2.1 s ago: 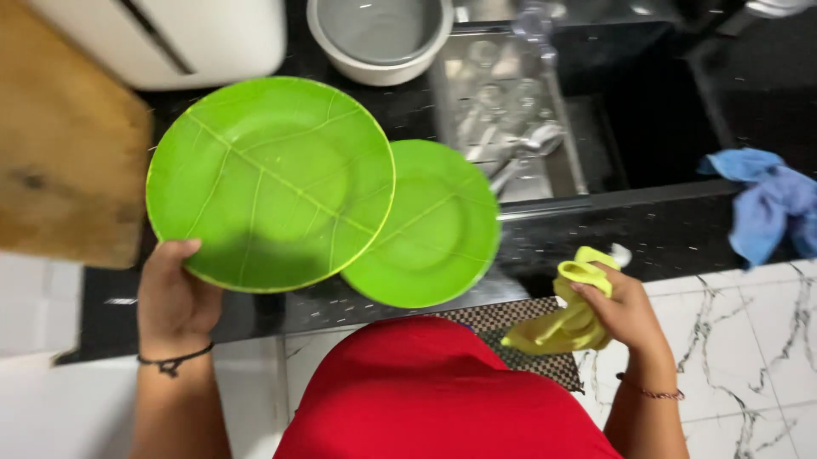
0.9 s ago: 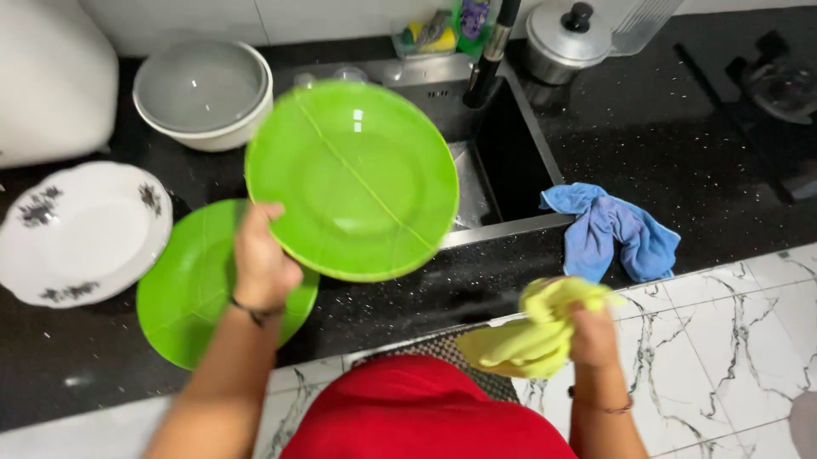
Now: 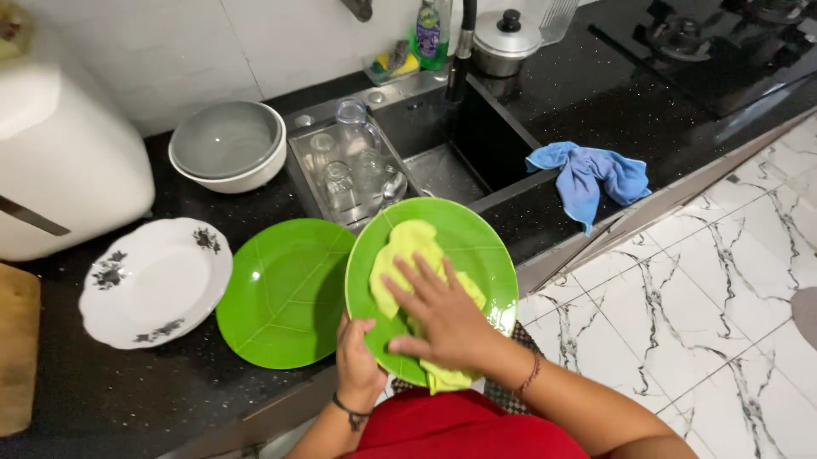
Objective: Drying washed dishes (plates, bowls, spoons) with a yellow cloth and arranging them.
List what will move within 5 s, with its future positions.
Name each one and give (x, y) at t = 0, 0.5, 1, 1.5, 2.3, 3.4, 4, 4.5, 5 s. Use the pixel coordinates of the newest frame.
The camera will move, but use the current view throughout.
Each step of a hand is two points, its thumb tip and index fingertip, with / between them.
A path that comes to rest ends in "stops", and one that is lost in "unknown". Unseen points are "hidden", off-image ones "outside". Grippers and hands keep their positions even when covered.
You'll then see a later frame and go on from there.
green leaf-pattern plate: (431, 291) (526, 219) (529, 173) (523, 175) (509, 176) (519, 177) (519, 176) (513, 176) (509, 155)
yellow cloth: (421, 291) (541, 218) (524, 182) (533, 167) (542, 173) (512, 187) (540, 175) (534, 178) (538, 206)
left hand: (366, 324)/(371, 299) (469, 233)/(469, 216) (470, 189)/(476, 182) (466, 180)/(478, 173) (461, 182)/(470, 174) (465, 188)/(474, 178) (464, 187)/(474, 177) (462, 186)/(471, 179) (464, 176)/(475, 170)
right hand: (389, 349)/(385, 277) (516, 250)/(510, 206) (518, 223)/(499, 193) (507, 197)/(496, 160) (517, 141)/(521, 107) (483, 195)/(484, 151) (522, 161)/(524, 119) (513, 138)/(512, 101) (543, 200)/(520, 173)

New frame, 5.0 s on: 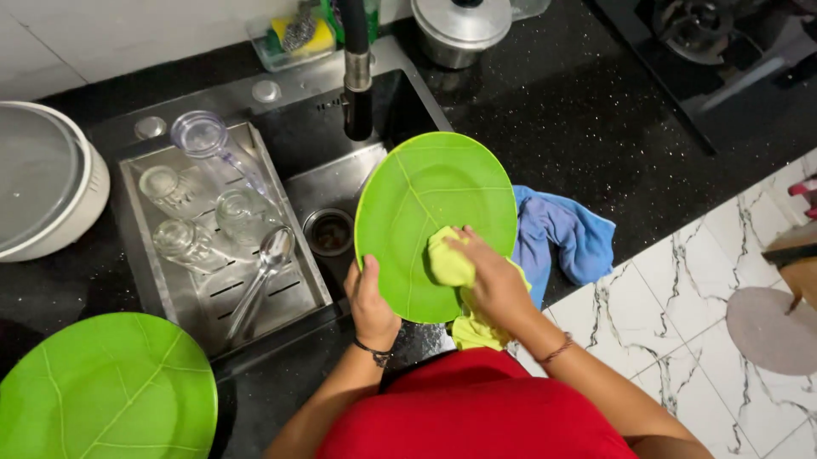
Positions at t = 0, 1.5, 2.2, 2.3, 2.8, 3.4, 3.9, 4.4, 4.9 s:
green leaf-pattern plate: (435, 227) (432, 229) (424, 230) (422, 231) (445, 238) (437, 243) (440, 232) (442, 240) (452, 239)
yellow cloth: (470, 286) (466, 290) (486, 261) (483, 258) (498, 249) (492, 250) (457, 286) (484, 258) (453, 276)
left hand: (368, 257)/(388, 241) (354, 259)/(372, 235) (350, 261)/(370, 236) (347, 262)/(369, 236) (372, 257)/(393, 234) (364, 262)/(387, 239) (357, 264)/(379, 239) (363, 261)/(385, 236) (375, 261)/(390, 234)
right hand: (477, 276)/(451, 239) (458, 284)/(458, 235) (472, 243)/(491, 193) (470, 238)/(496, 189) (477, 213)/(500, 164) (448, 217)/(462, 161) (407, 305)/(398, 251) (461, 219)/(476, 169) (407, 250)/(391, 204)

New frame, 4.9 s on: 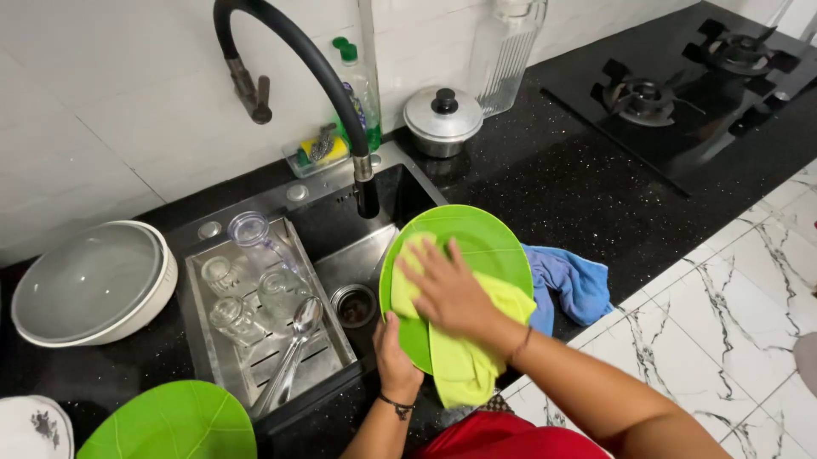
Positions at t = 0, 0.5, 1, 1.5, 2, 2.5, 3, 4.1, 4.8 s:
green leaf-pattern plate: (456, 288) (445, 277) (418, 322) (424, 315) (433, 304) (394, 308) (386, 320) outside outside
yellow cloth: (460, 321) (475, 360) (507, 349) (509, 329) (455, 331) (456, 321) (462, 308) (443, 369) (436, 361)
left hand: (389, 315)/(401, 291) (375, 309)/(394, 291) (300, 346)/(334, 313) (345, 362)/(372, 346) (370, 343)/(395, 330) (315, 368)/(342, 339) (320, 382)/(355, 361) outside outside
right hand: (416, 302)/(397, 263) (428, 415)/(416, 332) (495, 348)/(483, 337) (493, 274)/(480, 259) (404, 394)/(416, 365) (435, 350)/(419, 304) (426, 265)/(412, 229) (421, 353)/(398, 331) (413, 340)/(395, 320)

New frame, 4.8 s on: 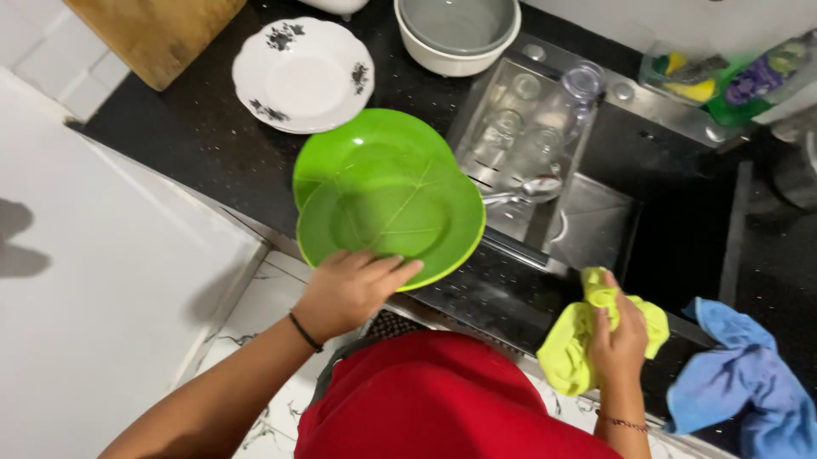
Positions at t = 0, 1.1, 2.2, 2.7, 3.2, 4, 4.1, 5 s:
green leaf-pattern plate: (391, 223) (384, 173) stops
yellow cloth: (594, 334) (555, 322) (554, 325) (552, 323) (550, 322) (570, 343) (562, 344) (564, 253)
white plate with black flowers: (304, 74) (304, 74) (314, 82) (298, 75) (299, 64) (612, 126) (589, 139) (564, 245)
left hand: (388, 283)/(417, 262) (272, 93)/(249, 73) (266, 81)/(249, 82) (249, 69)/(263, 57) (240, 48)/(260, 39) (570, 118)/(591, 86) (532, 136)/(550, 113) (508, 208)/(532, 209)
right hand: (597, 303)/(603, 275) (571, 290)/(581, 288) (570, 299)/(579, 292) (567, 297)/(578, 287) (561, 289)/(577, 282) (537, 342)/(545, 309) (553, 343)/(548, 316) (517, 253)/(559, 202)

